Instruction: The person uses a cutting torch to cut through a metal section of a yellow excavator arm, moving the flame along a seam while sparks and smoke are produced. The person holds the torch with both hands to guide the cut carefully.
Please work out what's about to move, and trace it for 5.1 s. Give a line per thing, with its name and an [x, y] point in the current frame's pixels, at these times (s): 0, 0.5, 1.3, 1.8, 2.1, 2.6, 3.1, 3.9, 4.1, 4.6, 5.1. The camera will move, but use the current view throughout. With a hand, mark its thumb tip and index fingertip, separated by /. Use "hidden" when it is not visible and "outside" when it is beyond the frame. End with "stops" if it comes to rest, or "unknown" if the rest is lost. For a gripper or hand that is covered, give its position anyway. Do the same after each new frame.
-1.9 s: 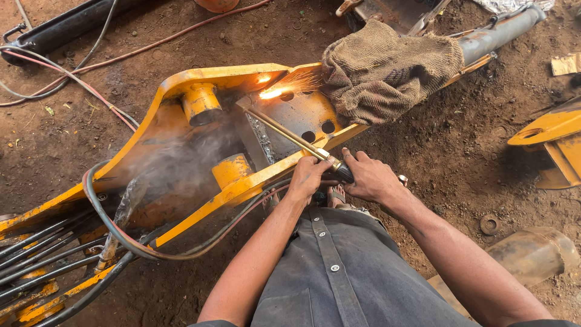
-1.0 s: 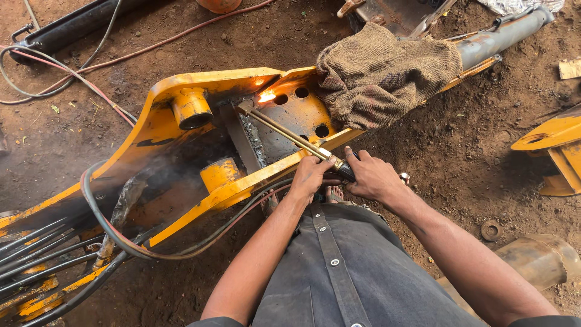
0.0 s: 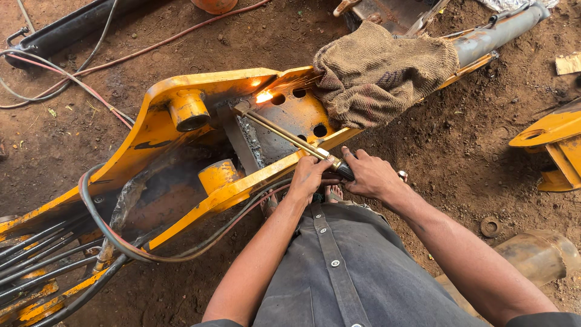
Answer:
brass cutting torch: [307, 146] [306, 147] [304, 149] [302, 153] [301, 154] [300, 152] [301, 152] [313, 152] [332, 142] [570, 123] [576, 144]
left hand: [331, 157]/[336, 164] [331, 158]/[334, 164] [328, 159]/[332, 166] [323, 163]/[327, 169] [322, 164]/[326, 170] [322, 165]/[327, 172] [324, 165]/[328, 172] [338, 167]/[342, 173] [365, 179]/[364, 177] [346, 244]/[367, 226] [320, 263]/[347, 247]
right hand: [350, 188]/[347, 145] [349, 187]/[346, 146] [346, 189]/[342, 149] [338, 193]/[339, 153] [337, 193]/[338, 154] [339, 197]/[338, 156] [337, 198]/[340, 156] [349, 198]/[354, 155] [373, 197]/[373, 167] [539, 196]/[530, 165] [547, 239]/[549, 208]

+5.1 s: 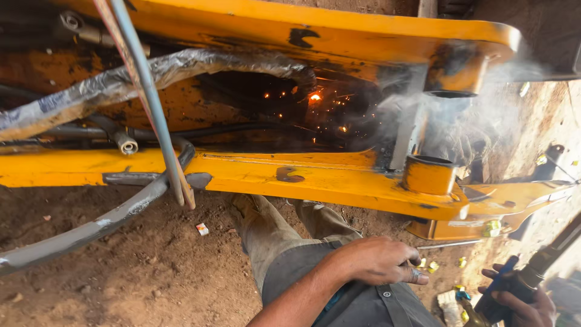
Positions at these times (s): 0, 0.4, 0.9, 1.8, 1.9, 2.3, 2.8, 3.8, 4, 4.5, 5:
brass cutting torch: [548, 254] [468, 210] [391, 159] [380, 145] [380, 145] [375, 146] stops
left hand: [425, 285]/[411, 266] [435, 285]/[419, 259] [408, 180]/[403, 183] [381, 151]/[380, 153] [380, 150]/[379, 152] [373, 153]/[371, 156] [370, 154]/[369, 157] [372, 153]/[370, 158] stops
right hand: [500, 295]/[504, 277] [443, 268]/[451, 246] [410, 210]/[417, 187] [396, 197]/[411, 159] [394, 197]/[410, 158] [392, 200]/[407, 163] stops

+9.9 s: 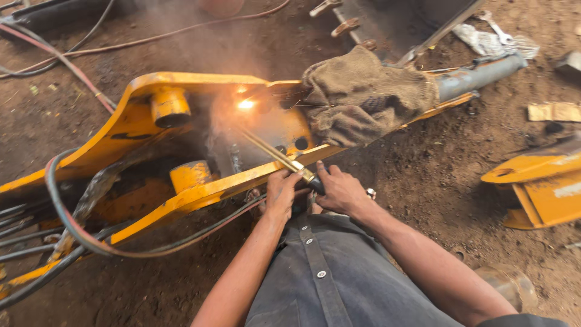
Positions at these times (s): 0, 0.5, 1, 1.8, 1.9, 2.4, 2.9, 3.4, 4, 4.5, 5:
brass cutting torch: [284, 160] [256, 164] [257, 161] [285, 153] stops
left hand: [301, 172]/[305, 170] [282, 159]/[280, 161] [277, 163]/[275, 162] [307, 168]/[312, 168] stops
right hand: [319, 199]/[321, 161] [287, 206]/[294, 167] [294, 207]/[299, 165] [325, 196]/[328, 157] stops

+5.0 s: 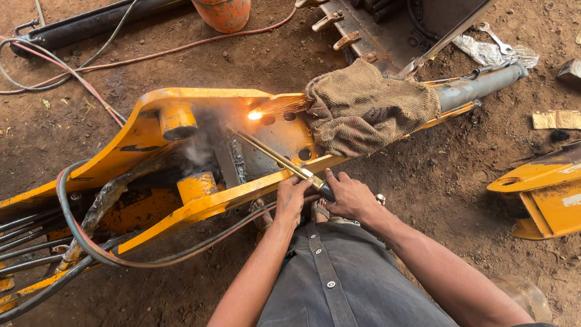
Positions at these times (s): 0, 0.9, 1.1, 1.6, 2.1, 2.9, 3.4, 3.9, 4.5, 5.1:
brass cutting torch: [288, 164] [286, 165] [285, 165] [287, 164] [290, 164] [300, 164] [300, 162] [298, 161] [297, 161] [276, 169]
left hand: [310, 179]/[314, 178] [310, 180]/[315, 179] [309, 180]/[314, 179] [312, 180]/[317, 179] [315, 178]/[319, 178] [323, 175]/[327, 171] [321, 170]/[325, 170] [319, 171]/[324, 171] [317, 172]/[322, 172] [284, 182]/[289, 177]
right hand: [324, 206]/[330, 168] [328, 208]/[330, 169] [326, 207]/[329, 169] [331, 207]/[332, 168] [335, 206]/[334, 166] [341, 200]/[340, 161] [343, 196]/[338, 155] [341, 196]/[337, 157] [338, 196]/[337, 156] [317, 206]/[316, 168]

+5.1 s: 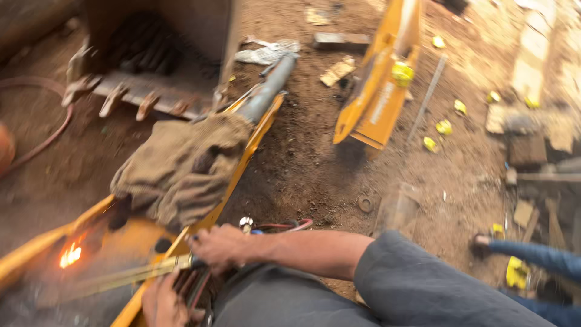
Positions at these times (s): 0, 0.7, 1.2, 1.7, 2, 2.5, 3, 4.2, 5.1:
brass cutting torch: [154, 270] [166, 246] stops
left hand: [176, 271]/[178, 262] [196, 237]/[200, 232] [195, 238]/[200, 233] [197, 237]/[201, 232] [199, 234]/[203, 232] [199, 235]/[203, 231] [197, 237]/[202, 233] stops
right hand: [217, 269]/[192, 238] [231, 245]/[203, 214] [230, 244]/[203, 212] [228, 244]/[205, 211] [231, 240]/[206, 210] [231, 241]/[206, 210] [230, 243]/[206, 212] stops

